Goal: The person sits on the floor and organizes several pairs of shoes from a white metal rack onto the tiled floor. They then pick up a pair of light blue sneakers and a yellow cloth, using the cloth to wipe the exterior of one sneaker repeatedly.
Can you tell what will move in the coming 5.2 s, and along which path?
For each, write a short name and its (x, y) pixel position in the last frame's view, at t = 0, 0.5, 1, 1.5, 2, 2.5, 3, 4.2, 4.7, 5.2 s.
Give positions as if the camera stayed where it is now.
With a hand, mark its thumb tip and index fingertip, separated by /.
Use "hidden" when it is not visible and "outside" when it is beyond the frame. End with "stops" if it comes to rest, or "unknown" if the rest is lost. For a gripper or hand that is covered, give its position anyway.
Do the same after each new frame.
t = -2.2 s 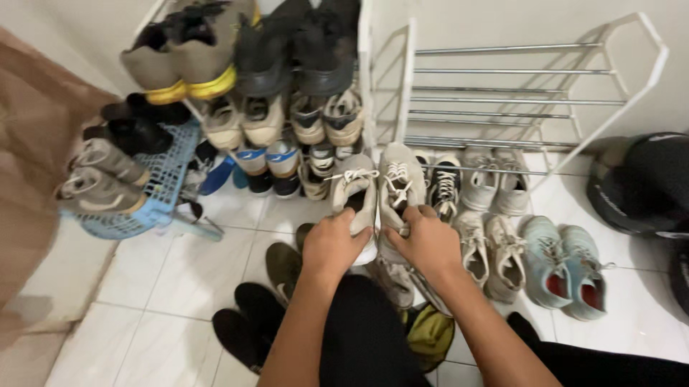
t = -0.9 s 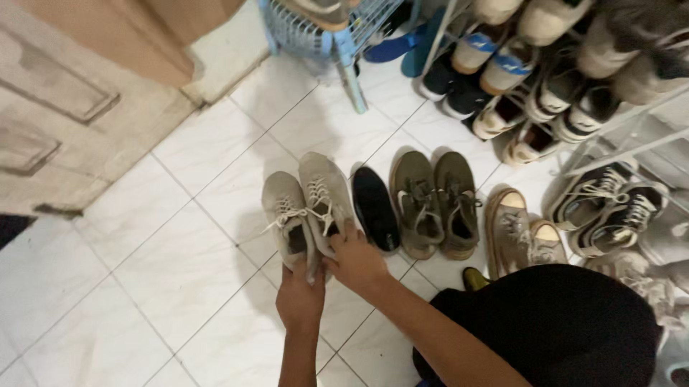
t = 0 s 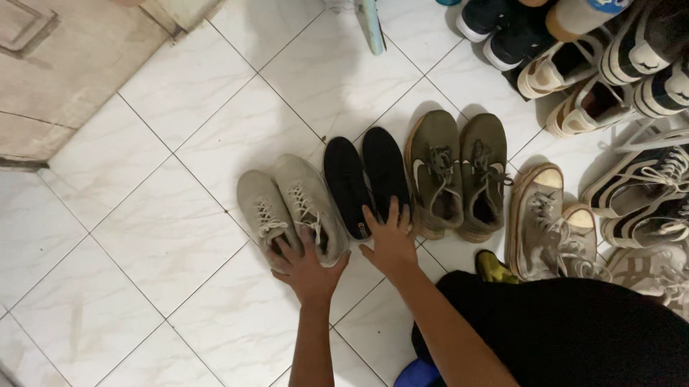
beige knit sneaker (left shoe): (266, 215) (267, 211) (265, 177) (244, 166) stops
beige knit sneaker (right shoe): (309, 207) (310, 200) (307, 163) (290, 150) stops
black slip-on shoe (left shoe): (347, 186) (348, 182) (348, 150) (332, 138) stops
black slip-on shoe (right shoe): (386, 175) (385, 169) (384, 133) (369, 127) stops
left hand: (347, 257)/(305, 226) (340, 240)/(326, 236) (344, 200)/(328, 198) (348, 199)/(316, 183) (514, 225)/(497, 195) outside outside outside outside outside
right hand: (363, 249)/(364, 210) (368, 217)/(370, 209) (384, 181)/(372, 171) (457, 167)/(441, 159) (620, 226)/(605, 216) outside outside outside outside outside

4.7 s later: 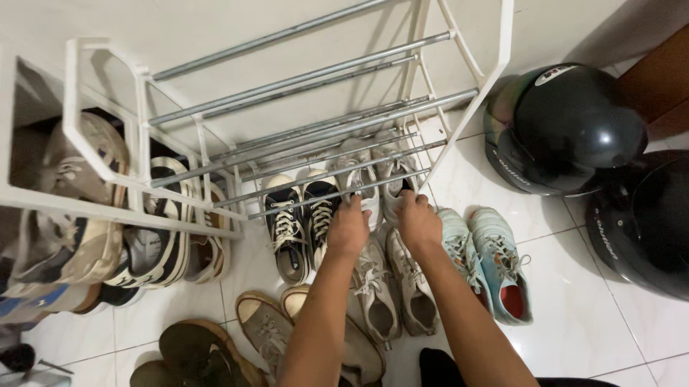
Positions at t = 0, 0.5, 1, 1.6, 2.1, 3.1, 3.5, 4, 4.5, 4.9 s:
white lace-up sneaker (left shoe): (361, 181) (360, 202) (364, 211) (362, 227) (351, 265) outside outside outside outside outside
white lace-up sneaker (right shoe): (397, 172) (399, 197) (403, 209) (403, 232) (390, 267) outside outside outside outside outside
left hand: (370, 212)/(359, 204) (363, 229)/(353, 217) (367, 251)/(355, 232) (364, 268)/(352, 245) (362, 312)/(346, 285) outside outside outside outside outside
right hand: (397, 209)/(406, 196) (400, 226)/(405, 210) (397, 237)/(408, 229) (403, 262)/(409, 250) (397, 301)/(402, 286) outside outside outside outside outside

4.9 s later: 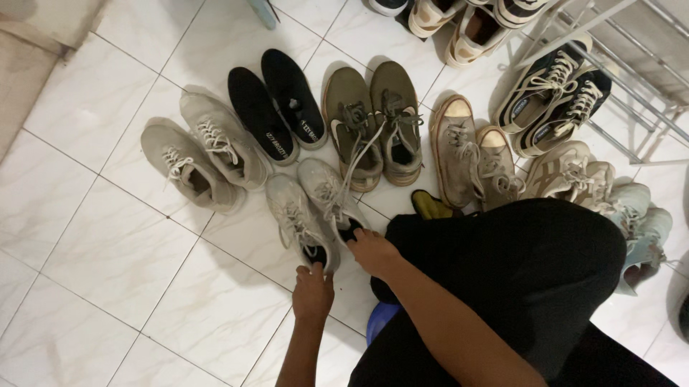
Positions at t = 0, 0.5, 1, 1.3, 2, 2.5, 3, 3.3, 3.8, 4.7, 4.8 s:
white lace-up sneaker (right shoe): (333, 201) (340, 200) (348, 202) stops
black canvas sneaker with cream laces (left shoe): (544, 83) (544, 83) (544, 83) (544, 83) (544, 83) (564, 87) (578, 105) (581, 116) (541, 132) (265, 256) (253, 266)
black canvas sneaker with cream laces (right shoe): (565, 111) (565, 111) (565, 111) (565, 111) (565, 111) (582, 118) (593, 137) (594, 145) (551, 138) (315, 199) (307, 206)
left hand: (331, 274)/(318, 271) (338, 269)/(313, 256) (415, 193)/(393, 169) (567, 142)/(559, 114) (548, 153)/(554, 124) (557, 136)/(549, 121) (586, 144)/(577, 115) (586, 156)/(571, 126) (564, 189)/(537, 162) (311, 307)/(281, 314) (301, 315)/(272, 321)
right hand: (362, 257)/(357, 245) (364, 251)/(364, 234) (499, 187)/(505, 158) (659, 157)/(669, 138) (553, 170)/(573, 151) (568, 153)/(590, 154) (616, 153)/(647, 149) (635, 170)/(665, 164) (605, 191)/(647, 173) (319, 302)/(333, 271) (308, 311)/(320, 281)

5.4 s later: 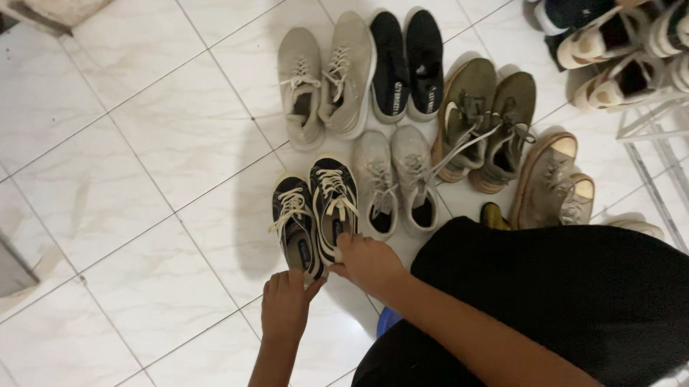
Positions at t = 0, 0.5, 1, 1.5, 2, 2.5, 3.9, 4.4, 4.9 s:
black canvas sneaker with cream laces (left shoe): (296, 226) (304, 227) (300, 210) (308, 208) (387, 263) hidden hidden hidden hidden
small white shoe rack with metal bars: (662, 167) (662, 167) (662, 167) (662, 167) (662, 167) (662, 167) outside outside outside
left hand: (321, 283)/(301, 282) (328, 284)/(313, 276) (332, 269)/(313, 251) (329, 258)/(315, 247) (468, 229)/(452, 194) outside outside outside outside
right hand: (332, 273)/(351, 250) (355, 269)/(359, 251) (360, 277)/(356, 256) (373, 267)/(370, 243) (658, 310)/(677, 268) outside outside outside outside

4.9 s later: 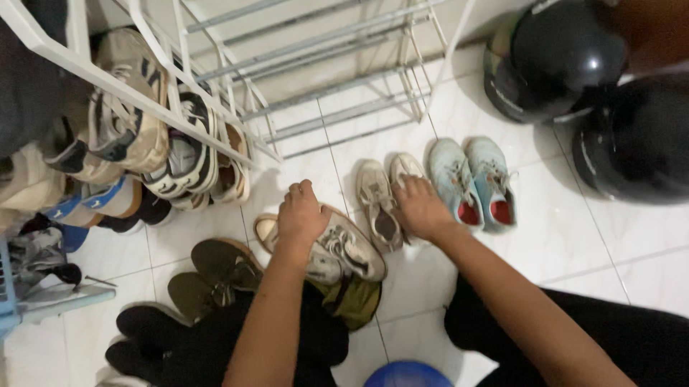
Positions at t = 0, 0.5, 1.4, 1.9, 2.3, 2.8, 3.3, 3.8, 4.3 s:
yellow cloth with dark edging: (353, 299) (357, 311) (363, 303) (418, 240) (504, 195) (513, 184) (503, 183) (529, 146) (457, 147)
light blue sneaker with red insole: (491, 183) (491, 183) (491, 183) (491, 183) (491, 183) (491, 183) (506, 149) (524, 120) (425, 129)
left hand: (325, 208)/(306, 187) (341, 292)/(332, 273) (346, 280)/(324, 257) (397, 246)/(389, 231) (469, 211)/(464, 208) (500, 216)/(498, 191) (522, 211)/(501, 198) (553, 192)/(530, 173) (455, 196)/(427, 181)
right hand: (393, 211)/(397, 183) (371, 317)/(357, 301) (374, 314)/(384, 307) (444, 254)/(446, 240) (545, 199)/(553, 182) (532, 197)/(553, 186) (505, 197)/(528, 182) (546, 167)/(554, 153) (504, 168)/(493, 143)

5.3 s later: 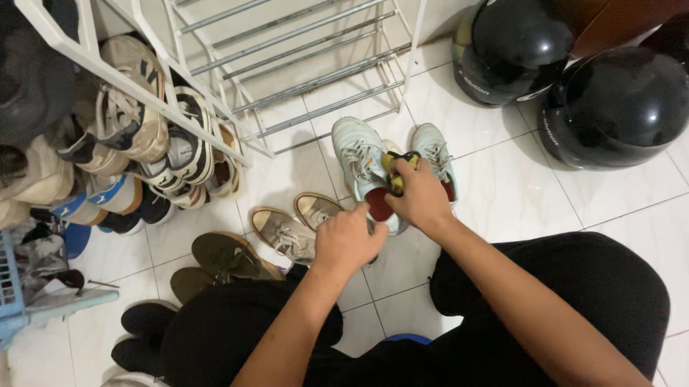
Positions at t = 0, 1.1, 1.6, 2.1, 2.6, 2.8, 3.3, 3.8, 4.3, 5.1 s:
yellow cloth with dark edging: (399, 170) (407, 156) (386, 174) (422, 135) (381, 176) (422, 128) (376, 189) (426, 122) (384, 187) (385, 194)
light blue sneaker with red insole: (364, 172) (358, 140) (363, 155) (377, 168) (366, 144) (374, 157) (360, 144) (375, 164) (368, 150) (374, 156)
left hand: (382, 224)/(364, 210) (336, 172)/(331, 164) (354, 179)/(352, 176) (371, 193)/(367, 187) (348, 180)/(347, 177) (364, 188)/(361, 183) (342, 179)/(342, 175) (364, 191)/(363, 187) (352, 184)/(351, 180) (355, 188)/(354, 186)
right hand: (388, 198)/(393, 167) (400, 185)/(405, 156) (380, 208)/(374, 185) (413, 157)/(407, 130) (379, 217)/(367, 195) (416, 158)/(408, 133) (368, 228)/(358, 202) (420, 152)/(417, 122) (377, 228)/(367, 204) (378, 232)/(366, 203)

